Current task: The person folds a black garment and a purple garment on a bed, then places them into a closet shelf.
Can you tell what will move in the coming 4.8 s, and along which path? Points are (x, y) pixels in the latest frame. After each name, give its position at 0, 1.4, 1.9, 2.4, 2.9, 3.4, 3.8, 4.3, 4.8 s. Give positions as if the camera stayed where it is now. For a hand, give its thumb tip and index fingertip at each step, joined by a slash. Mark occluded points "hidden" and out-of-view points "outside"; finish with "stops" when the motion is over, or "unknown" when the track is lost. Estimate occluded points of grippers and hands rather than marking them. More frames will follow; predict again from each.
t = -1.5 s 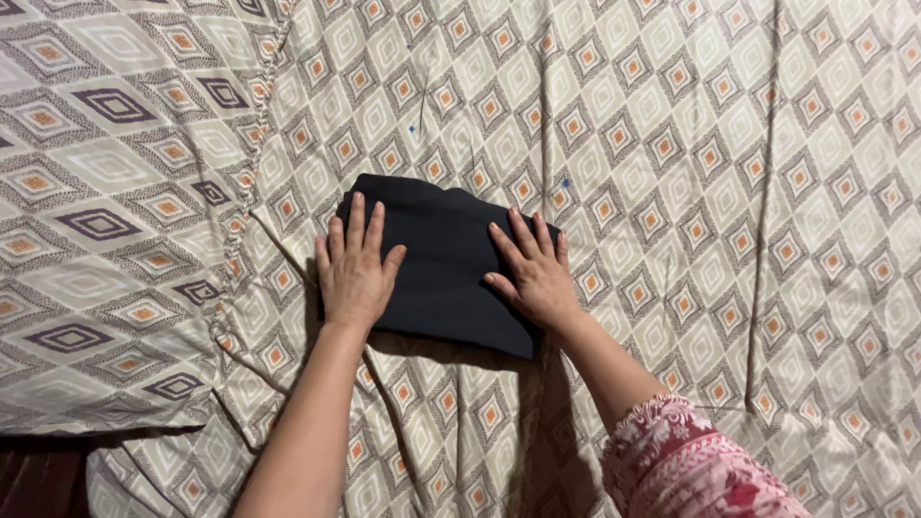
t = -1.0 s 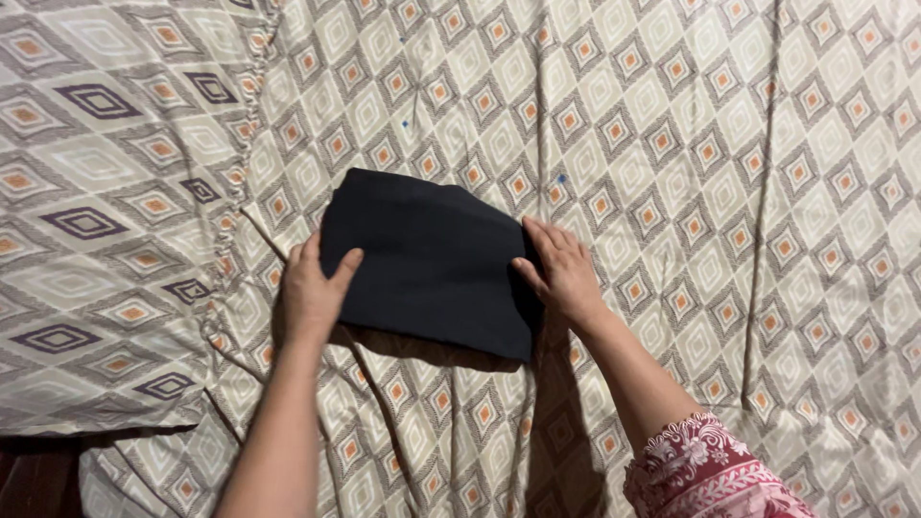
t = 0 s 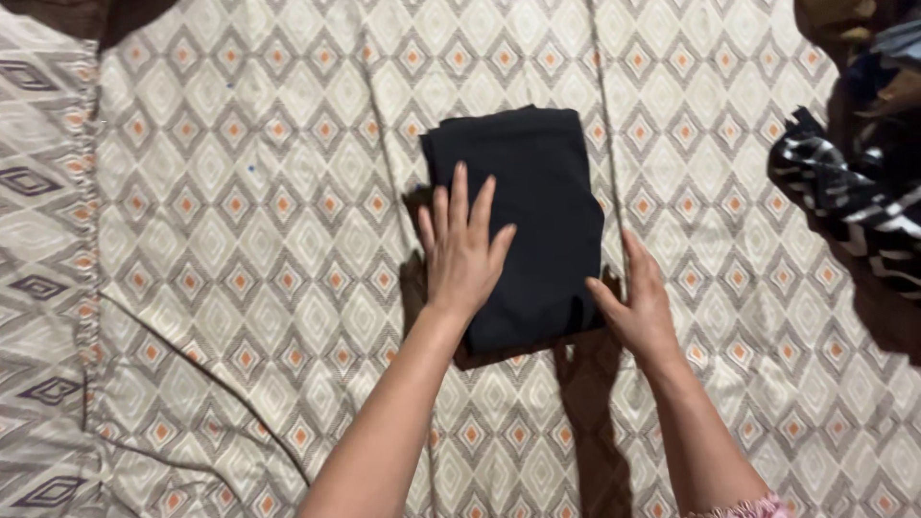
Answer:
folded black garment: (518, 230) (508, 239) (506, 243) (509, 249) (457, 177) (286, 40) stops
left hand: (511, 230)/(488, 180) (469, 258)/(436, 245) (467, 256)/(440, 244) (483, 256)/(451, 192) (446, 127)/(435, 72) (375, 151)/(336, 131) (442, 195)/(408, 159) (446, 193)/(415, 154) (433, 193)/(406, 156)
right hand: (589, 282)/(627, 227) (570, 232)/(567, 225) (566, 229)/(564, 221) (582, 236)/(617, 198) (595, 235)/(646, 207) (600, 235)/(651, 209) (601, 232)/(651, 206) (601, 234)/(651, 210) (591, 238)/(644, 212)

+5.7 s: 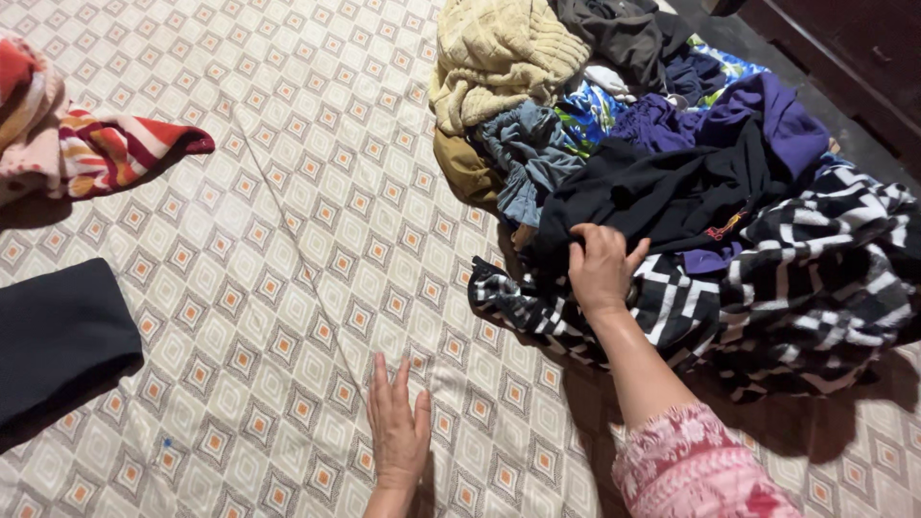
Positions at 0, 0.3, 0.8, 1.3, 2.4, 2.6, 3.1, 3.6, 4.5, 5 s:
black T-shirt: (655, 194) (558, 292) (395, 382) (354, 405) (316, 432) (286, 465) (287, 448) (283, 468) (315, 484) (250, 387)
left hand: (425, 391)/(401, 357) (431, 382)/(416, 364) (236, 451)/(231, 439) (288, 465)/(273, 439) (115, 390)/(97, 370) (166, 402)/(124, 391) (253, 471)/(199, 452) (225, 475)/(230, 462) outside outside
right hand: (560, 250)/(578, 221) (464, 404)/(460, 392) (482, 376)/(489, 352) (315, 509)/(305, 494) (394, 485)/(391, 437) outside/(336, 517) (331, 447)/(329, 419) (284, 461)/(250, 427) (418, 453)/(405, 409) (495, 243)/(463, 218)

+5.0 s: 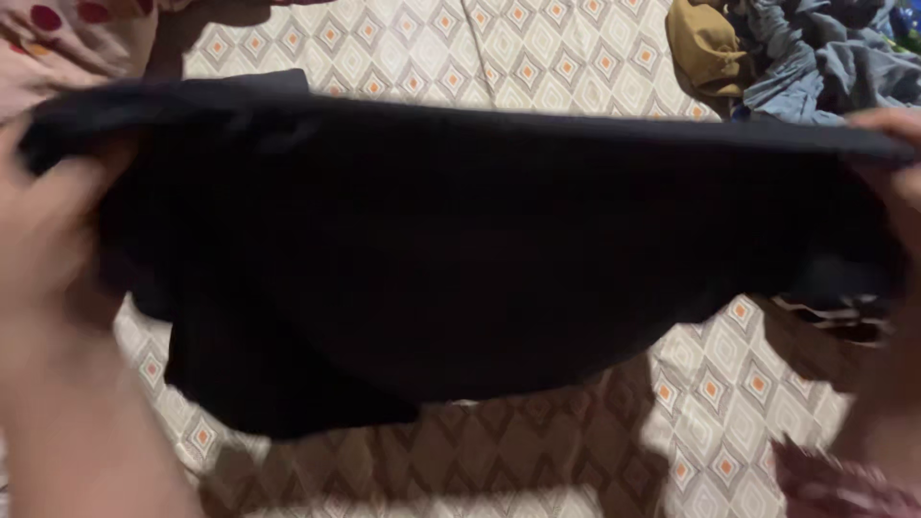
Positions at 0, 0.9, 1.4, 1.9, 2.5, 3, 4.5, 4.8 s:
black T-shirt: (453, 252) (456, 219) (446, 340) (447, 332) (454, 280) (441, 282) (457, 320) (456, 322)
left hand: (152, 174)/(157, 154) (348, 349)/(359, 315) (296, 502)/(327, 478) (379, 332)/(379, 293) (350, 230)/(326, 189) (335, 243)/(299, 212) (259, 395)/(239, 383) (270, 337)/(263, 322)
right hand: (843, 167)/(818, 129) (609, 311)/(578, 289) (664, 393)/(616, 376) (511, 310)/(494, 270) (572, 182)/(577, 144) (600, 177)/(610, 140) (585, 301)/(597, 259) (591, 301)/(603, 261)

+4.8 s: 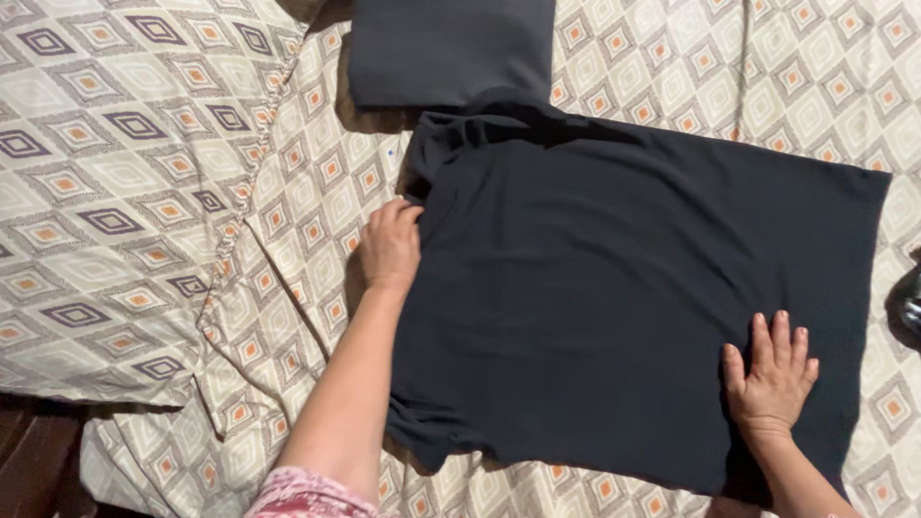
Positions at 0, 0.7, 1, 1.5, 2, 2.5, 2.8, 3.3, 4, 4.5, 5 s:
black T-shirt: (619, 299) (617, 290) (614, 287) (638, 291) (609, 307) (609, 307) (609, 307) (596, 313) (599, 260) (614, 255) (605, 241)
left hand: (413, 223)/(416, 206) (391, 245)/(382, 232) (359, 223)/(353, 217) (416, 147)/(399, 130) (457, 248)/(436, 208) (497, 446)/(484, 365) (424, 450)/(451, 406) (364, 427)/(379, 408) (374, 210)/(364, 190) (384, 248)/(364, 229) (365, 218)/(364, 202)
right hand: (727, 348)/(760, 317) (742, 342)/(776, 310) (742, 341)/(777, 309) (748, 356)/(787, 323) (737, 360)/(776, 327) (714, 383)/(758, 344) (707, 510)/(723, 455) (795, 494)/(785, 463) (829, 344)/(834, 333) (815, 331)/(825, 310) (816, 319)/(820, 318)

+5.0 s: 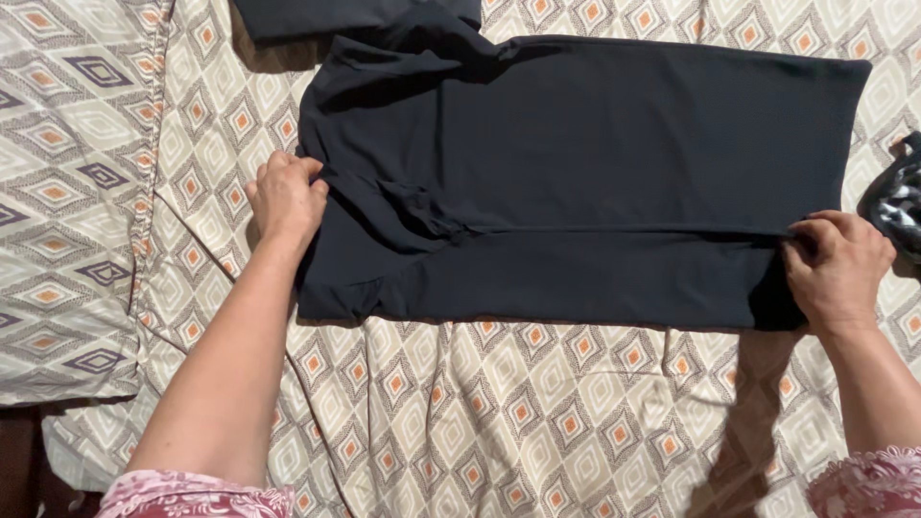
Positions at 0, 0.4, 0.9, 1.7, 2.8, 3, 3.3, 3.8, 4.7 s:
black T-shirt: (573, 187) (571, 186) (563, 189) (552, 200) (533, 243) (533, 244) (536, 238) (552, 233) (591, 273)
left hand: (320, 183)/(317, 165) (330, 115)/(322, 103) (301, 272)/(286, 266) (280, 252)/(278, 255) (476, 300)/(472, 248) (476, 299)/(472, 247) (480, 299)/(470, 247) (473, 304)/(463, 254) (393, 271)/(385, 243)
right hand: (794, 252)/(799, 250) (801, 258)/(813, 243) (730, 351)/(746, 312) (793, 379)/(784, 330) (764, 379)/(793, 345) (804, 396)/(833, 383) (767, 427)/(779, 436) (806, 406)/(818, 401) (695, 352)/(724, 318)

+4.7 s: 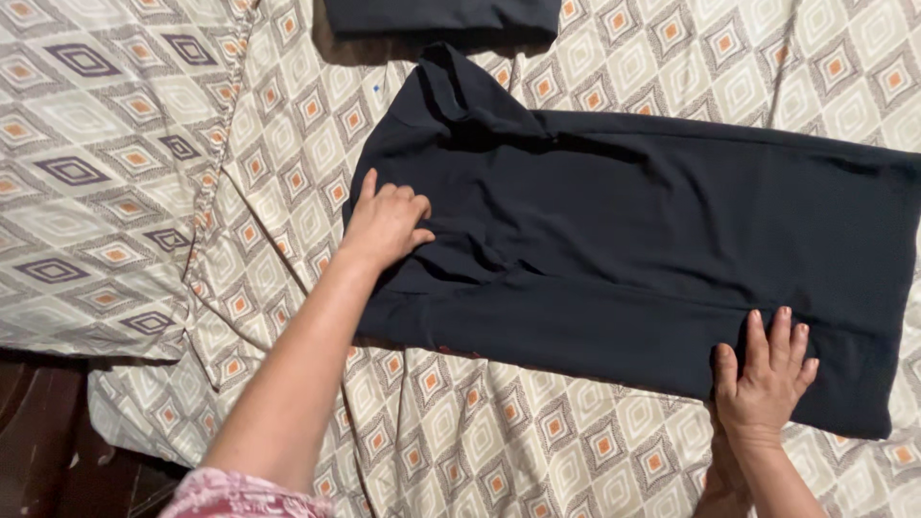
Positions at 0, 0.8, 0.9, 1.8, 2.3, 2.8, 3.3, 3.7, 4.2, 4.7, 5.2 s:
black T-shirt: (622, 259) (626, 260) (627, 263) (613, 255) (613, 255) (613, 255) (626, 237) (634, 232) (627, 219) (624, 238) (600, 252)
left hand: (429, 233)/(423, 205) (439, 225)/(418, 218) (458, 234)/(437, 230) (505, 294)/(475, 247) (545, 255)/(513, 212) (533, 208)/(533, 162) (498, 116)/(518, 62) (498, 64)/(494, 55) (509, 62)/(493, 65) (449, 169)/(440, 159) (439, 282)/(439, 262)
right hand: (720, 348)/(754, 316) (725, 350)/(757, 317) (724, 351)/(757, 319) (720, 351)/(751, 319) (718, 355)/(750, 325) (741, 345)/(770, 313) (860, 193)/(881, 158) (866, 213)/(874, 205) (863, 214)/(870, 208) (862, 289)/(856, 276) (829, 333)/(810, 303)

